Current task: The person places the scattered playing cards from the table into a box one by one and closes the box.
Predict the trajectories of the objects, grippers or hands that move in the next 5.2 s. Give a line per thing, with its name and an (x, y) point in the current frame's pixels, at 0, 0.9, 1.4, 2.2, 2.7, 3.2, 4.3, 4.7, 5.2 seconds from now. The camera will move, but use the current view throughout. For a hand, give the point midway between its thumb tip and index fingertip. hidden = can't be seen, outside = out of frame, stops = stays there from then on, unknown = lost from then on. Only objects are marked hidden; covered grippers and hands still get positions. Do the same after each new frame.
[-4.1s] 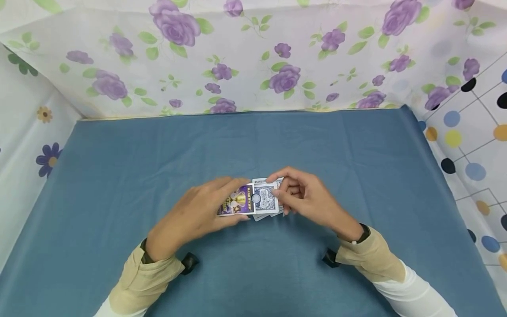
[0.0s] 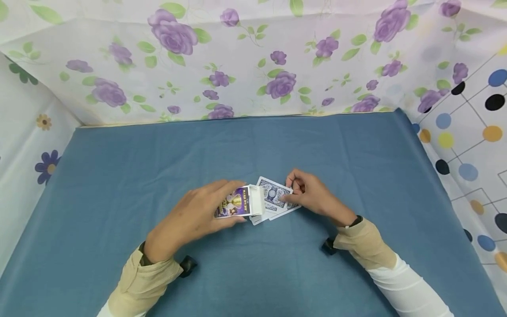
purple playing card box: (233, 202) (232, 201) (232, 200) (231, 201) (235, 203) (237, 204) (239, 206) (241, 208) (242, 210)
blue-backed playing card: (273, 193) (282, 170) (272, 192) (271, 199) (272, 203) (268, 202) (263, 204) (264, 206) (266, 210)
left hand: (243, 201) (242, 200) (241, 199) (242, 200) (245, 202) (247, 204) (248, 206) (249, 207) (250, 210)
right hand: (281, 193) (289, 173) (279, 191) (276, 197) (273, 199) (269, 197) (265, 197) (262, 198) (259, 201)

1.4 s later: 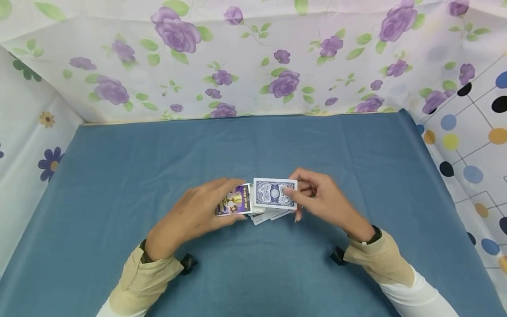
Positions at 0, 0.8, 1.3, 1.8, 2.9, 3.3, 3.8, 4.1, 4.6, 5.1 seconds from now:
purple playing card box: (234, 200) (233, 201) (236, 203) (238, 204) (241, 206) (242, 208) (244, 210) (245, 212) (248, 213) (244, 210)
blue-backed playing card: (275, 194) (273, 200) (273, 203) (269, 203) (265, 205) (265, 207) (267, 211) (267, 213) hidden hidden
left hand: (243, 199) (244, 200) (247, 202) (249, 203) (249, 205) (251, 207) (252, 210) (253, 211) (256, 213) (252, 210)
right hand: (281, 192) (278, 197) (275, 199) (271, 197) (267, 197) (264, 198) (261, 201) (259, 202) (258, 205) (260, 201)

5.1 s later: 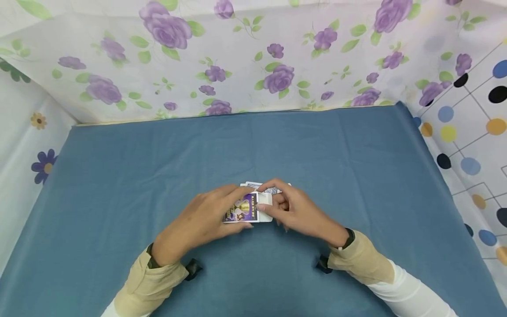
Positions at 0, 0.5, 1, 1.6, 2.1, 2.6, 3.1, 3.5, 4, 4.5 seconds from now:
purple playing card box: (241, 208) (232, 200) (224, 195) stops
blue-backed playing card: (258, 188) (258, 188) (261, 194) (263, 195) (262, 194) (263, 195) (264, 195) (267, 189) (268, 179) (263, 189)
left hand: (249, 207) (241, 199) (234, 193) stops
right hand: (256, 198) (267, 183) (268, 189) (270, 191) (272, 190) (276, 191) (277, 191) (279, 182) (285, 170) (278, 178)

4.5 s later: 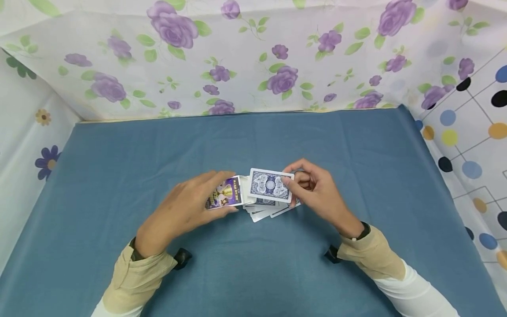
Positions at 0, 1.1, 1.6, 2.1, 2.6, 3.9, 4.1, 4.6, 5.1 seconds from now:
purple playing card box: (223, 193) (226, 196) (227, 197) (229, 199) (232, 201) (236, 204) (239, 205) (241, 208) (243, 211)
blue-backed playing card: (271, 185) (267, 193) (268, 193) (263, 198) (261, 200) (261, 204) (262, 206) (262, 208) (263, 211)
left hand: (233, 191) (236, 195) (238, 197) (240, 198) (242, 200) (246, 204) (247, 205) (249, 207) (252, 209)
right hand: (281, 178) (274, 184) (275, 182) (269, 188) (265, 189) (260, 194) (259, 195) (257, 197) (256, 199)

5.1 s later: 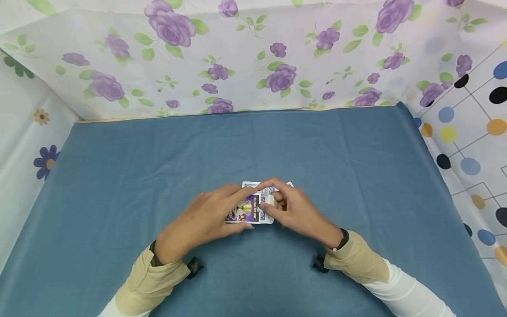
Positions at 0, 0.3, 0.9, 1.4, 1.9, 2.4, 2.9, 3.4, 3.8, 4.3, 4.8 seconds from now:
purple playing card box: (242, 209) (244, 210) (244, 211) (235, 202) (233, 200) (229, 196) (227, 195) stops
blue-backed playing card: (258, 188) (258, 188) (258, 188) (258, 188) (258, 188) (265, 194) (265, 193) (267, 191) (269, 180) (275, 169) (270, 181)
left hand: (251, 207) (252, 209) (252, 209) (244, 201) (242, 199) (238, 195) (237, 194) stops
right hand: (255, 197) (255, 197) (254, 198) (265, 181) (271, 180) (271, 187) (271, 188) (278, 188) (281, 183) (289, 167) (283, 175)

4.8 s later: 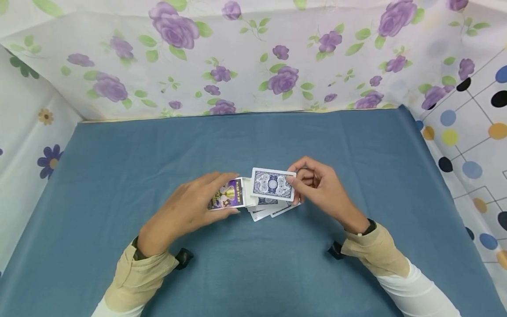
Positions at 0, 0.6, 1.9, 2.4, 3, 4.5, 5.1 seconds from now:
purple playing card box: (226, 194) (227, 195) (234, 202) (236, 203) (235, 203) (243, 209) (246, 213)
blue-backed playing card: (273, 184) (269, 193) (266, 202) (265, 204) (263, 203) (267, 210) (269, 214)
left hand: (236, 193) (236, 194) (244, 201) (245, 203) (245, 203) (251, 209) (254, 212)
right hand: (285, 177) (279, 186) (270, 191) (267, 191) (266, 192) (259, 200) (258, 202)

